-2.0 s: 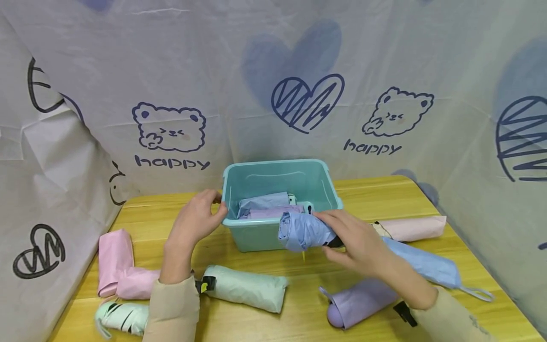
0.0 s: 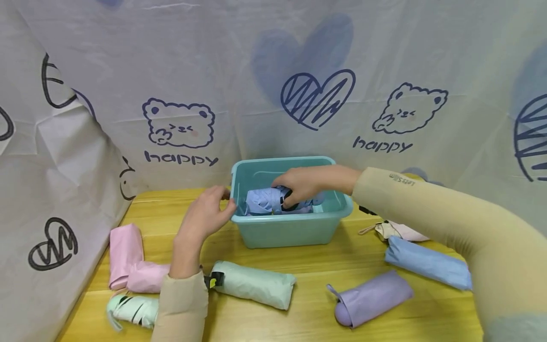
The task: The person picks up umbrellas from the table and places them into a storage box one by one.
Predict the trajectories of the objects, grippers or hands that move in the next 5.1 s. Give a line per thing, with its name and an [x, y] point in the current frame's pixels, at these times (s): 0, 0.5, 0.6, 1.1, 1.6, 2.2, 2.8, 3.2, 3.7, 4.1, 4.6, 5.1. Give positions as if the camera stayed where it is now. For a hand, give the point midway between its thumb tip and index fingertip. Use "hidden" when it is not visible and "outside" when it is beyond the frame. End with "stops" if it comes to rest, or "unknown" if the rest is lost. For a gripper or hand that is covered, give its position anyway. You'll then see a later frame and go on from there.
crumpled blue folded umbrella: [278, 200] [271, 207] [270, 208] hidden hidden hidden hidden hidden hidden hidden hidden hidden
right hand: [274, 195] [264, 206] [264, 208] [267, 213] [265, 218] [265, 218] [249, 192] [250, 179] [272, 175] [296, 182] [324, 201] [337, 222]

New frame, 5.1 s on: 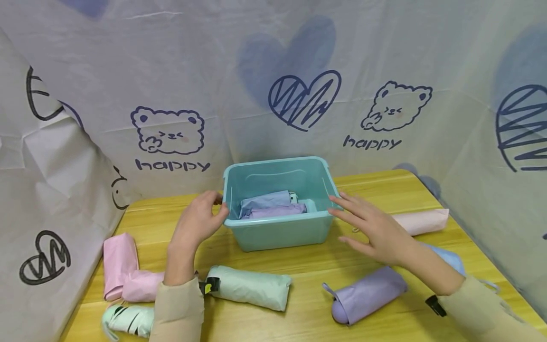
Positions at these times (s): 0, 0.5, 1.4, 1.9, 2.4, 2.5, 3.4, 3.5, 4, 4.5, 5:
purple umbrella with rounded handle: [369, 295] [369, 295] [368, 297] [364, 296] [352, 288] [348, 287] [324, 251] [321, 245] [316, 215] [297, 192] [276, 174]
right hand: [328, 221] [333, 260] [354, 291] [350, 289] [337, 282] [334, 281] [314, 246] [312, 241] [311, 211] [295, 192] [276, 176]

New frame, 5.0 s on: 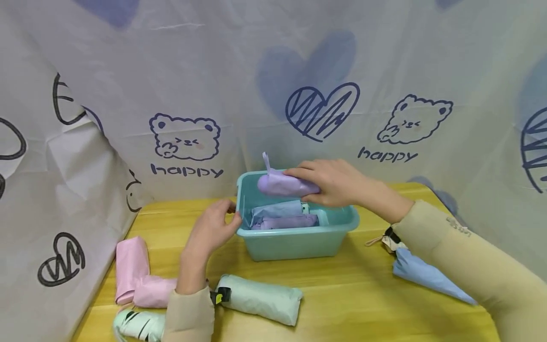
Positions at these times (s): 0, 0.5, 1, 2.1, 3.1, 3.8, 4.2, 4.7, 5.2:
purple umbrella with rounded handle: [292, 185] [281, 188] [277, 196] [281, 210] stops
right hand: [291, 186] [279, 189] [271, 195] [275, 209] [274, 188] [292, 176] [306, 176] [333, 184] [360, 196]

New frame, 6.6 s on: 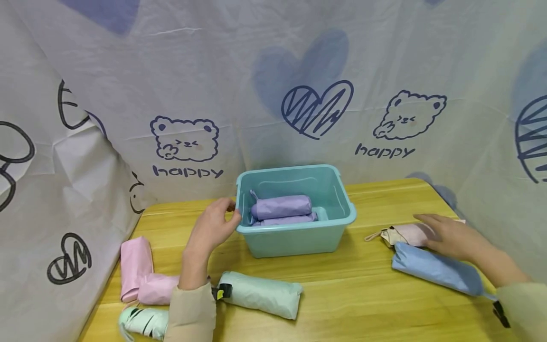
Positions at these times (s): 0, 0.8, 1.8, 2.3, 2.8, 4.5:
pale pink umbrella with cream handle: [424, 234] [422, 234] [414, 214] [406, 208] [384, 198] [328, 202]
right hand: [409, 226] [408, 231] [408, 216] [397, 206] [377, 198] [316, 198]

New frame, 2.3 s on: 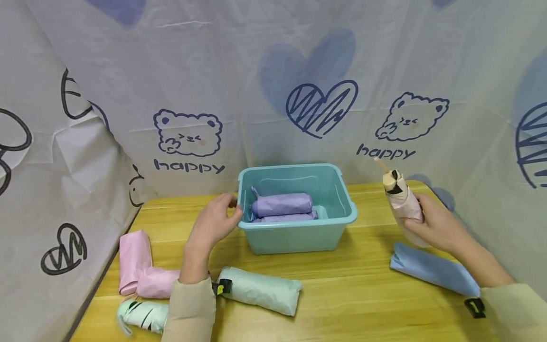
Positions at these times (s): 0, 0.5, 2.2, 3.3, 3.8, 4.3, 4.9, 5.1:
pale pink umbrella with cream handle: [407, 209] [387, 198] [331, 200] [327, 210] [324, 209] stops
right hand: [397, 207] [378, 198] [318, 197] [317, 209] [317, 210] [308, 201] [311, 187] [319, 182]

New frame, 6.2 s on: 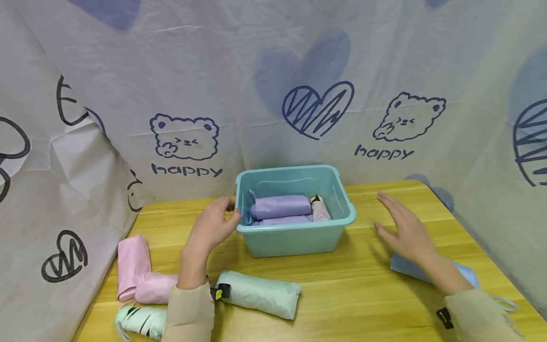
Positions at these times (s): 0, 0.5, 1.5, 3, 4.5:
blue umbrella in a sleeve with loop: [429, 272] [429, 272] [430, 267] [391, 226] [295, 193]
right hand: [369, 208] [384, 236] [401, 257] [370, 211] [290, 189]

